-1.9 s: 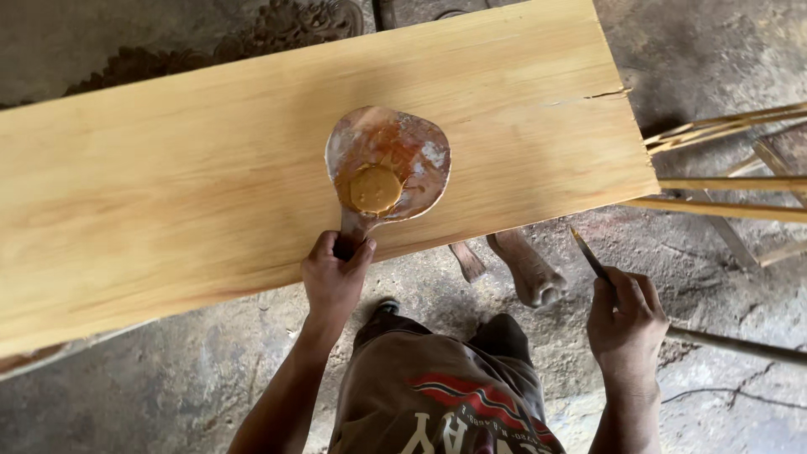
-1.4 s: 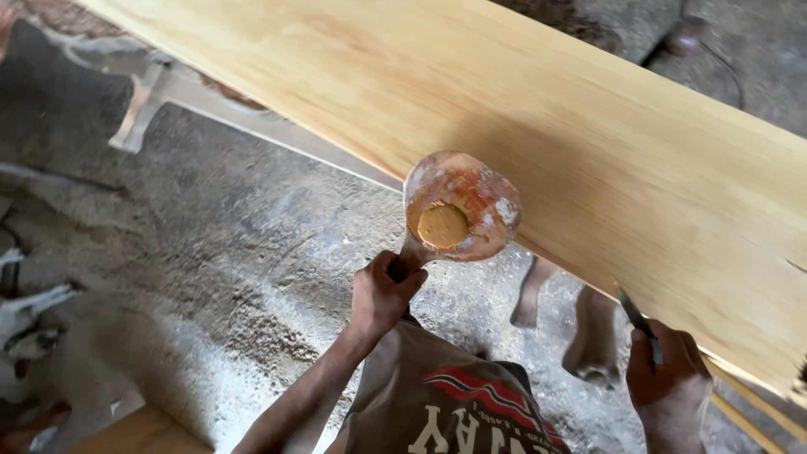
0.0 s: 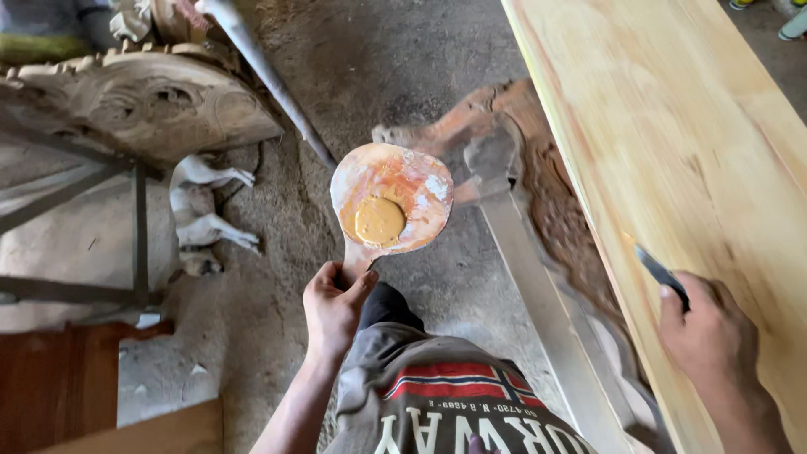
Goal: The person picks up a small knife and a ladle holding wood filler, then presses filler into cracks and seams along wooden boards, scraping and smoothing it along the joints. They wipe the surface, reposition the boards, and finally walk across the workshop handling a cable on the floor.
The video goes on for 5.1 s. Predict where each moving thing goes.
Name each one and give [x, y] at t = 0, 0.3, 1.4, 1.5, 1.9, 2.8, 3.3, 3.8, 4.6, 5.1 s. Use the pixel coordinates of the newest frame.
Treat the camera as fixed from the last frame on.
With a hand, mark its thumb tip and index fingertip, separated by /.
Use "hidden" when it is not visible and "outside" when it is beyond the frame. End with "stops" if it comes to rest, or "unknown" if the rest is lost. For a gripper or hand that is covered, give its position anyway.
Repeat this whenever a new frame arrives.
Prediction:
stained plastic ladle with wood filler: [388, 203] [370, 78] outside outside outside outside outside outside outside hidden
small dark knife: [659, 271] [622, 159] hidden hidden [555, 23] outside outside outside hidden hidden
left hand: [372, 272]/[359, 280] [350, 149]/[340, 155] outside outside outside outside outside outside outside outside
right hand: [673, 293]/[683, 287] [624, 174]/[632, 176] unknown

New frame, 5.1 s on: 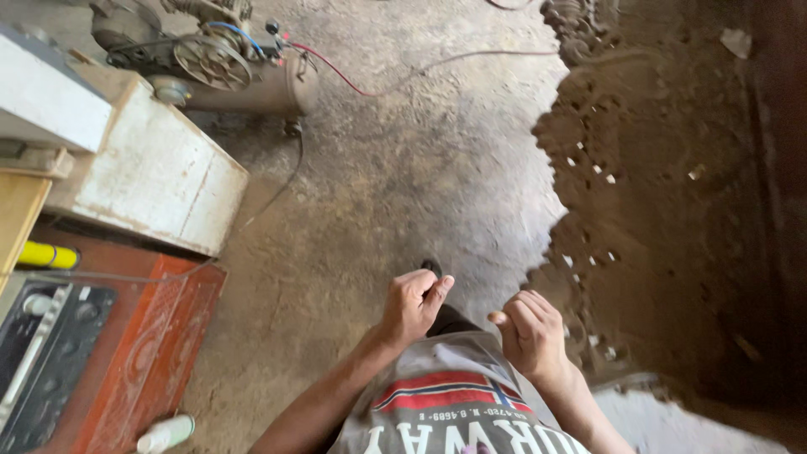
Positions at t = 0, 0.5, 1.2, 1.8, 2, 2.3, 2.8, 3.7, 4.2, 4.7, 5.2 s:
long red-gray air hose cable: [429, 67] [429, 67] [429, 67] [429, 67] [412, 30] [429, 43] [352, 26] [415, 118] [395, 155] [364, 169] [347, 165]
left hand: [448, 279]/[430, 290] [358, 114]/[360, 120] outside outside outside outside outside [308, 43]/[299, 36] [313, 52]/[309, 54] [354, 120]/[362, 107] [338, 187]/[340, 188]
right hand: [489, 309]/[506, 317] [404, 95]/[411, 92] outside outside outside outside outside [396, 44]/[400, 61] [365, 119]/[354, 141] [406, 138]/[385, 135] [406, 219]/[387, 212]

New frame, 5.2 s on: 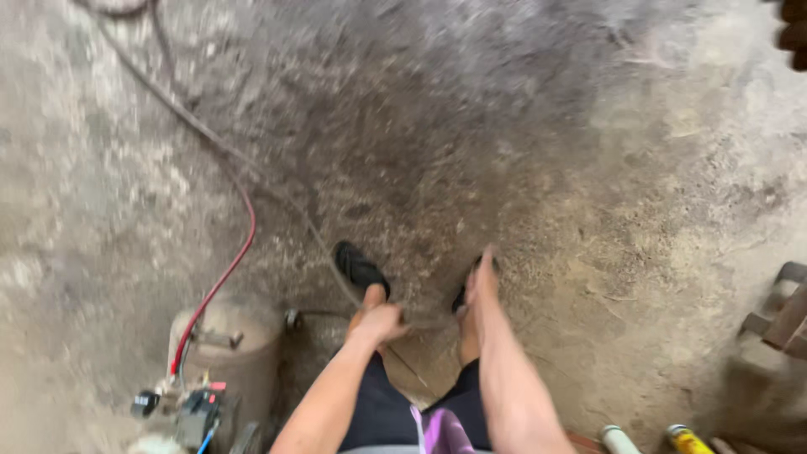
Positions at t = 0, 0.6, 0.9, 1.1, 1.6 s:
long red-gray air hose cable: [340, 277] [436, 251] [492, 354] [559, 382] [789, 407]
left hand: [416, 325]/[408, 317] [471, 311]/[472, 304] [491, 340]/[485, 332] [562, 377]/[552, 364] outside/[785, 394]
right hand: [491, 234]/[479, 266] [611, 335]/[581, 337] outside outside outside

